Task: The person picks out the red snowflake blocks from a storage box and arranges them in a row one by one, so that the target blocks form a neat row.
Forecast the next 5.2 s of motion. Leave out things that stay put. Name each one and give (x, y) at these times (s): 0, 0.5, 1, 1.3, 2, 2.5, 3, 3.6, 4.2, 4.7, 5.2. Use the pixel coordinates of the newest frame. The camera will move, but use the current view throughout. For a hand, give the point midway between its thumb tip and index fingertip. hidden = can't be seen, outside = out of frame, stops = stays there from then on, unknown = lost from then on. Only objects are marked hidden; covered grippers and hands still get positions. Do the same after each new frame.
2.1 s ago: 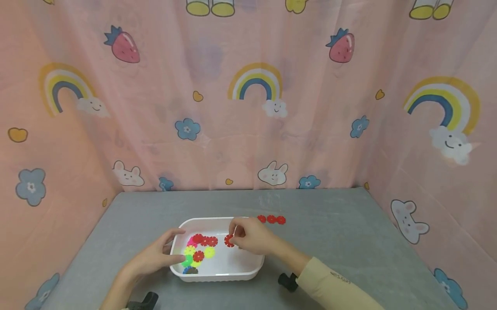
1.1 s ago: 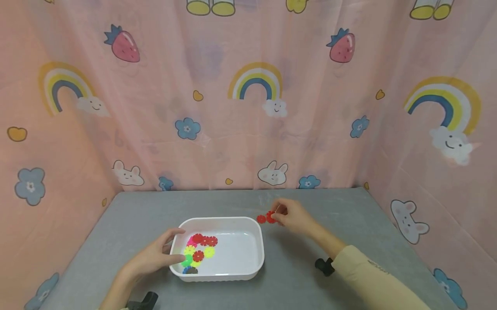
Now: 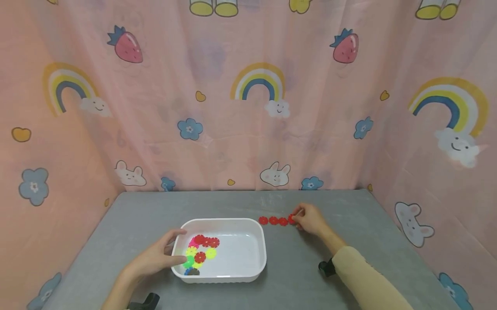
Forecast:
red snowflake block: (200, 257) (200, 257) (200, 257) (200, 257) (200, 257) (200, 257) (200, 257) (199, 256) (200, 261) (202, 261) (211, 254)
right hand: (299, 216) (301, 216) (296, 205) (284, 203) (250, 216) (225, 233) (211, 246) (207, 255) (209, 258) (210, 259) (220, 251)

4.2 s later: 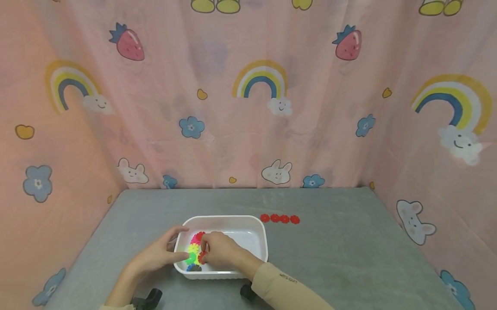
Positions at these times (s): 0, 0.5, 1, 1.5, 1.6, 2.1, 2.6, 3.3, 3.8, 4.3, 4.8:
red snowflake block: (202, 257) (204, 258) (213, 251) (228, 240) (233, 237) (255, 225) (278, 217) (298, 212) (304, 218) stops
right hand: (211, 255) (212, 256) (222, 248) (237, 237) (241, 234) (264, 223) (286, 215) (307, 210) (312, 215) (313, 214) (302, 207)

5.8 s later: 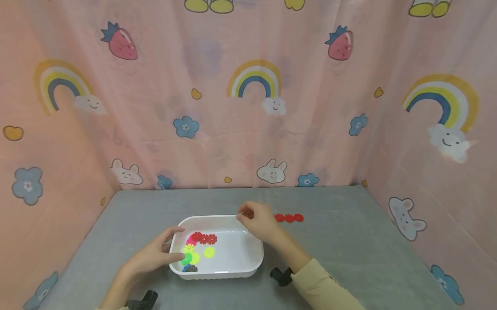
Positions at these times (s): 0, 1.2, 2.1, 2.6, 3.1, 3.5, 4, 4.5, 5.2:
red snowflake block: (212, 239) (212, 239) (214, 241) (219, 241) (229, 235) (242, 229) (266, 217) (289, 209) (306, 212)
right hand: (245, 215) (221, 235) (223, 241) (227, 239) (237, 233) (250, 226) (275, 215) (297, 206) (314, 210)

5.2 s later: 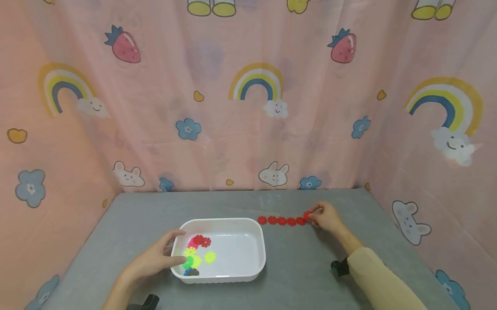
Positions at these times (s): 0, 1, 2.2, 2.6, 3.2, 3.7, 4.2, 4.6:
right hand: (316, 213) (315, 212) (254, 209) (233, 221) (216, 237) (212, 243) (213, 244) (215, 247)

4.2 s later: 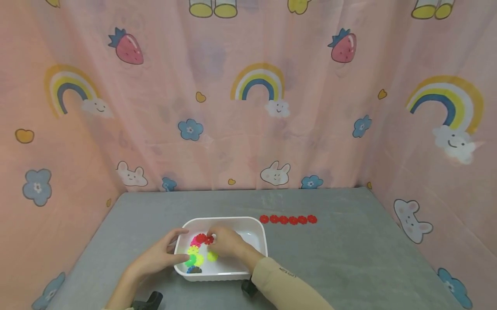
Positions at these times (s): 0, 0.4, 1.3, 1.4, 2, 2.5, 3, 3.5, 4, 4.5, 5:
red snowflake block: (209, 240) (211, 245) (221, 252) (223, 250) (238, 233) (260, 219) (282, 213) (305, 212) (319, 213) (321, 217) (321, 219)
right hand: (215, 242) (217, 246) (229, 248) (232, 246) (247, 229) (269, 218) (293, 211) (315, 210) (328, 211) (330, 215) (324, 206)

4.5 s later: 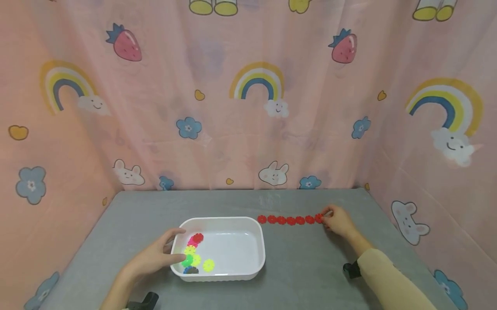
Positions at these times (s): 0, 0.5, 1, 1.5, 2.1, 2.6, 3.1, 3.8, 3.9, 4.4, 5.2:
red snowflake block: (198, 238) (198, 238) (198, 238) (198, 238) (198, 238) (198, 238) (198, 238) (197, 238) (198, 240) (198, 249) (216, 239)
right hand: (328, 215) (323, 207) (301, 202) (270, 206) (231, 218) (213, 225) (208, 232) (206, 239) (206, 241) (208, 248) (226, 237)

